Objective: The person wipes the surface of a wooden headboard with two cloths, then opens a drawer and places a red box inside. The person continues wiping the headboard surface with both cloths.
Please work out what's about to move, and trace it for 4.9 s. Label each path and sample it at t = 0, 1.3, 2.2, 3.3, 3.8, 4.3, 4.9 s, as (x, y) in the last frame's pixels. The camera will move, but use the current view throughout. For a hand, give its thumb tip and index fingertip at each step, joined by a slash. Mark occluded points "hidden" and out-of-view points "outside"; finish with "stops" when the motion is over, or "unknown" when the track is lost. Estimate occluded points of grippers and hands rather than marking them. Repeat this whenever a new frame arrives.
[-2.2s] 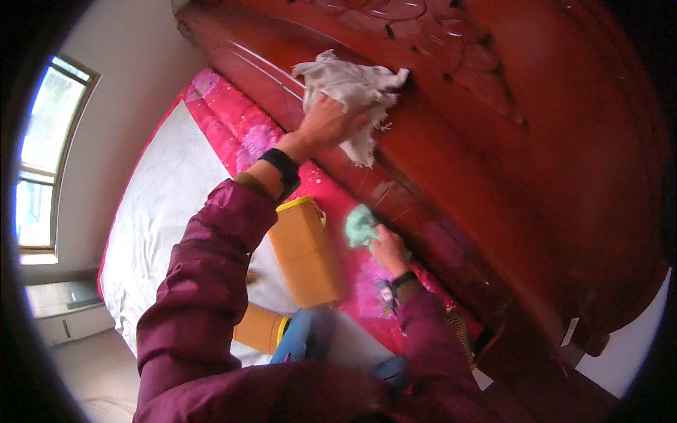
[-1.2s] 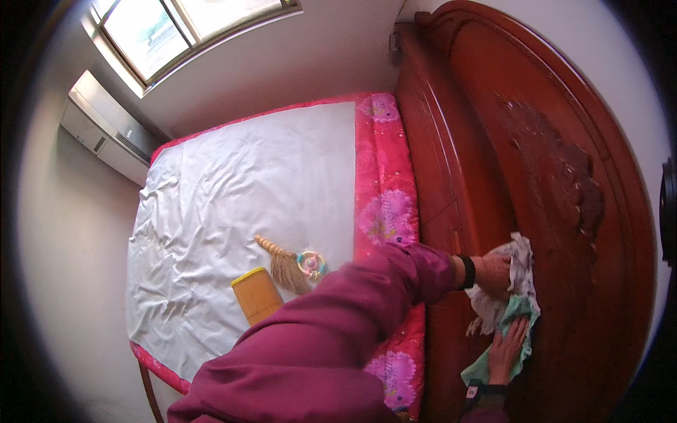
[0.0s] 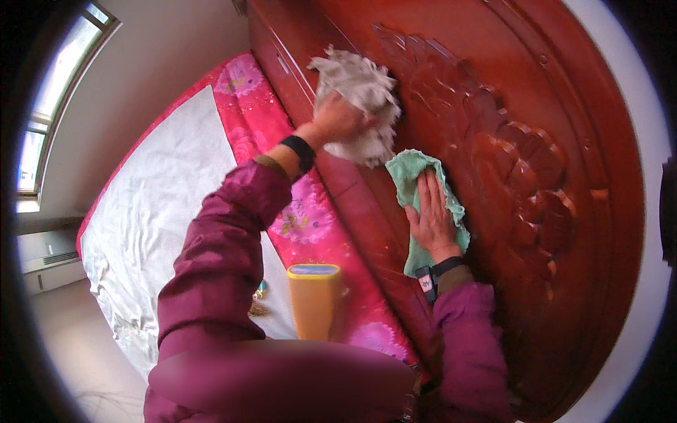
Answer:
off-white frayed cloth: (358, 100) (325, 81) (323, 66) (461, 211) (456, 225) (454, 275) (446, 265)
mint green cloth: (425, 206) (380, 110) (498, 339) (528, 392) (551, 395) (565, 420) (608, 326)
left hand: (373, 118)/(371, 102) (340, 105)/(337, 82) (323, 80)/(321, 73) (452, 233)/(470, 215) (449, 247)/(466, 227) (447, 305)/(462, 285) (442, 297)/(452, 278)
right hand: (406, 209)/(422, 175) (355, 106)/(356, 79) (487, 334)/(505, 320) (541, 402)/(540, 400) (556, 398)/(562, 396) (568, 415)/(580, 409) (624, 272)/(637, 270)

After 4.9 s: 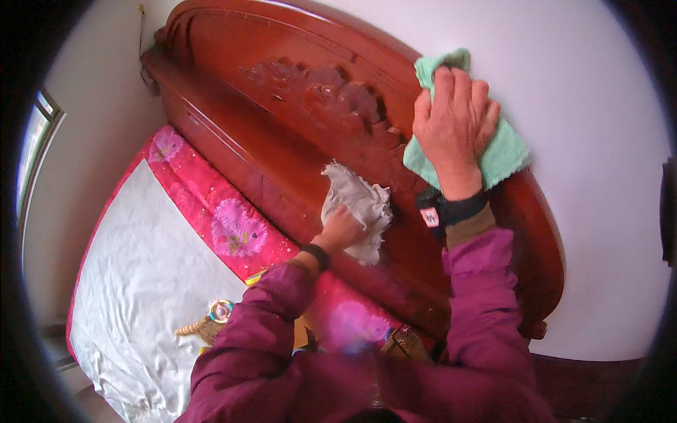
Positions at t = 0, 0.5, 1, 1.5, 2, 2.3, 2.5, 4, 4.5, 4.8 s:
off-white frayed cloth: (358, 206) (347, 191) (350, 196) (311, 174) (353, 202) (356, 225) (351, 224) (301, 72) (332, 81) (380, 128)
mint green cloth: (465, 132) (457, 202) (424, 176) (463, 238) (508, 241) (436, 183) (414, 174) (366, 182) (351, 174) (384, 206)
left hand: (367, 232)/(370, 216) (359, 208)/(353, 197) (361, 213)/(356, 198) (320, 194)/(317, 178) (367, 222)/(374, 208) (362, 247)/(370, 233) (333, 219)/(338, 208) (316, 79)/(308, 64) (351, 96)/(344, 75) (403, 160)/(405, 143)
right hand: (434, 90)/(439, 79) (444, 188)/(441, 174) (401, 171)/(400, 151) (448, 232)/(447, 226) (499, 231)/(495, 221) (417, 177)/(411, 154) (396, 178)/(388, 156) (342, 193)/(339, 177) (308, 178)/(309, 161) (347, 208)/(346, 195)

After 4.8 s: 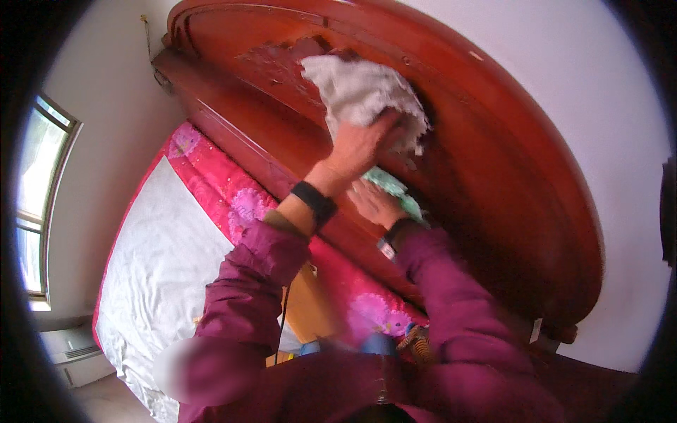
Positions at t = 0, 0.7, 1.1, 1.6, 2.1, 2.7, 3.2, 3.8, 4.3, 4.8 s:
off-white frayed cloth: (368, 99) (440, 185) (450, 198) (425, 168) (347, 102) (334, 90) (311, 84) (275, 83) (280, 75) (299, 99)
mint green cloth: (394, 190) (466, 248) (458, 256) (458, 254) (453, 250) (422, 215) (421, 215) (418, 230) (346, 158) (398, 233)
left hand: (398, 134)/(399, 114) (444, 225)/(450, 215) (435, 224)/(442, 221) (394, 182)/(409, 174) (334, 115)/(333, 90) (317, 86)/(325, 68) (305, 82)/(296, 58) (268, 82)/(265, 67) (282, 76)/(275, 61) (308, 96)/(296, 77)
right hand: (352, 193)/(352, 179) (423, 244)/(424, 232) (431, 259)/(434, 239) (432, 260)/(437, 240) (426, 256)/(431, 235) (395, 223)/(398, 203) (395, 224)/(398, 202) (392, 237)/(394, 215) (317, 164)/(317, 145) (370, 246)/(373, 224)

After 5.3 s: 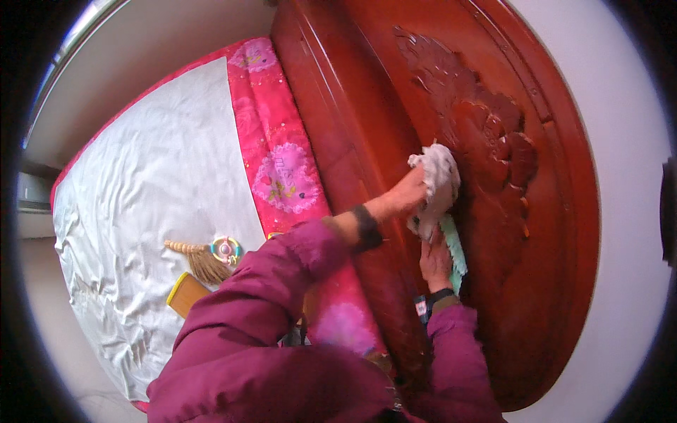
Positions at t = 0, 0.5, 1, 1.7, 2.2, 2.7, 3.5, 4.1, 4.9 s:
off-white frayed cloth: (436, 186) (400, 130) (362, 62) (388, 83) (376, 73) (352, 25) (412, 165) (576, 272) (562, 190)
mint green cloth: (452, 250) (445, 214) (448, 213) (440, 206) (428, 197) (394, 89) (440, 226) (533, 346) (561, 251)
left hand: (436, 181)/(442, 161) (399, 160)/(396, 153) (371, 86)/(371, 78) (395, 107)/(398, 100) (368, 84)/(372, 80) (356, 35)/(355, 31) (407, 178)/(410, 174) (570, 278)/(576, 274) (552, 205)/(562, 200)
right hand: (423, 242)/(435, 228) (421, 210)/(428, 192) (423, 215)/(430, 197) (414, 211)/(420, 192) (407, 190)/(416, 178) (368, 85)/(377, 73) (423, 218)/(423, 207) (538, 351)/(542, 347) (552, 224)/(565, 219)

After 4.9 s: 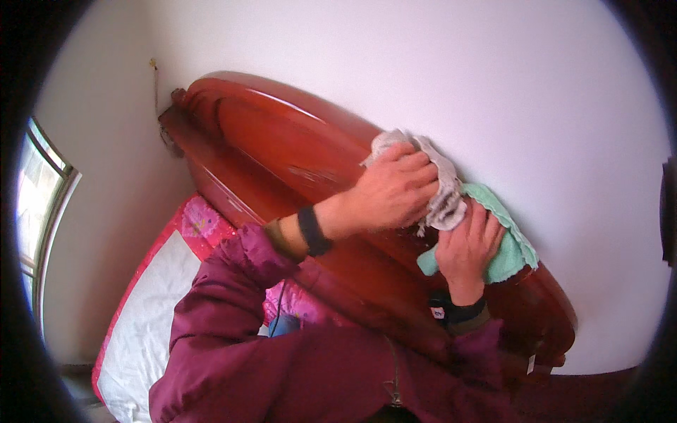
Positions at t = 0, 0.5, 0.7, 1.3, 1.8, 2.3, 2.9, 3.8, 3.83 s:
off-white frayed cloth: (423, 178) (234, 116) (185, 128) (278, 103) (381, 86) (270, 89) (211, 130) (180, 171) (186, 168)
mint green cloth: (489, 238) (314, 123) (239, 121) (377, 131) (507, 185) (346, 138) (302, 139) (247, 252) (244, 245)
left hand: (425, 205)/(430, 190) (235, 111)/(235, 96) (185, 117)/(184, 109) (288, 123)/(284, 111) (404, 112)/(401, 101) (278, 101)/(270, 90) (200, 91)/(199, 67) (181, 194)/(182, 189) (187, 189)/(187, 186)
right hand: (452, 219)/(468, 197) (254, 134)/(264, 107) (201, 139)/(206, 112) (336, 146)/(343, 110) (502, 149)/(518, 121) (337, 117)/(334, 89) (271, 133)/(255, 99) (247, 227)/(245, 209) (244, 221)/(242, 206)

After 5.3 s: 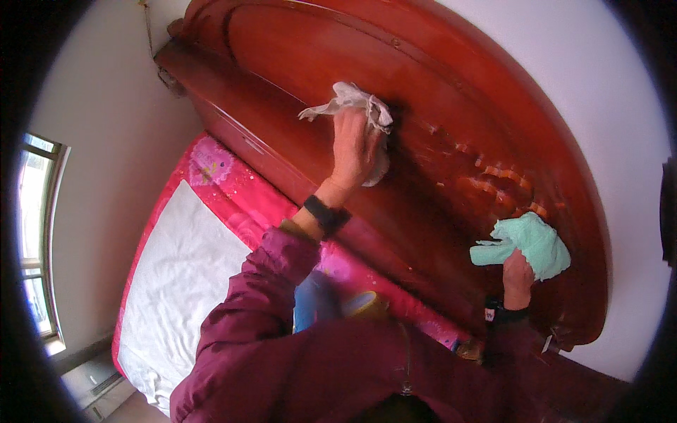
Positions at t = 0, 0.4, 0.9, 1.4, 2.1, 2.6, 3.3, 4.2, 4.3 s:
off-white frayed cloth: (358, 118) (342, 115) (370, 120) (365, 118) (356, 107) (358, 106) (353, 101) (499, 208) (529, 209)
mint green cloth: (527, 243) (504, 198) (541, 292) (527, 236) (521, 243) (531, 303) (527, 305) (537, 292) (535, 290)
left hand: (376, 134)/(372, 114) (345, 119)/(344, 103) (379, 147)/(379, 127) (374, 142)/(376, 127) (353, 112)/(360, 95) (351, 88)/(351, 72) (344, 76)/(345, 59) (489, 224)/(508, 218) (512, 231)/(528, 229)
right hand: (511, 234)/(513, 222) (495, 195)/(495, 184) (537, 282)/(539, 284) (513, 226)/(515, 211) (503, 235)/(515, 219) (537, 299)/(548, 296) (540, 300)/(547, 297) (544, 286)/(553, 276) (539, 283)/(546, 273)

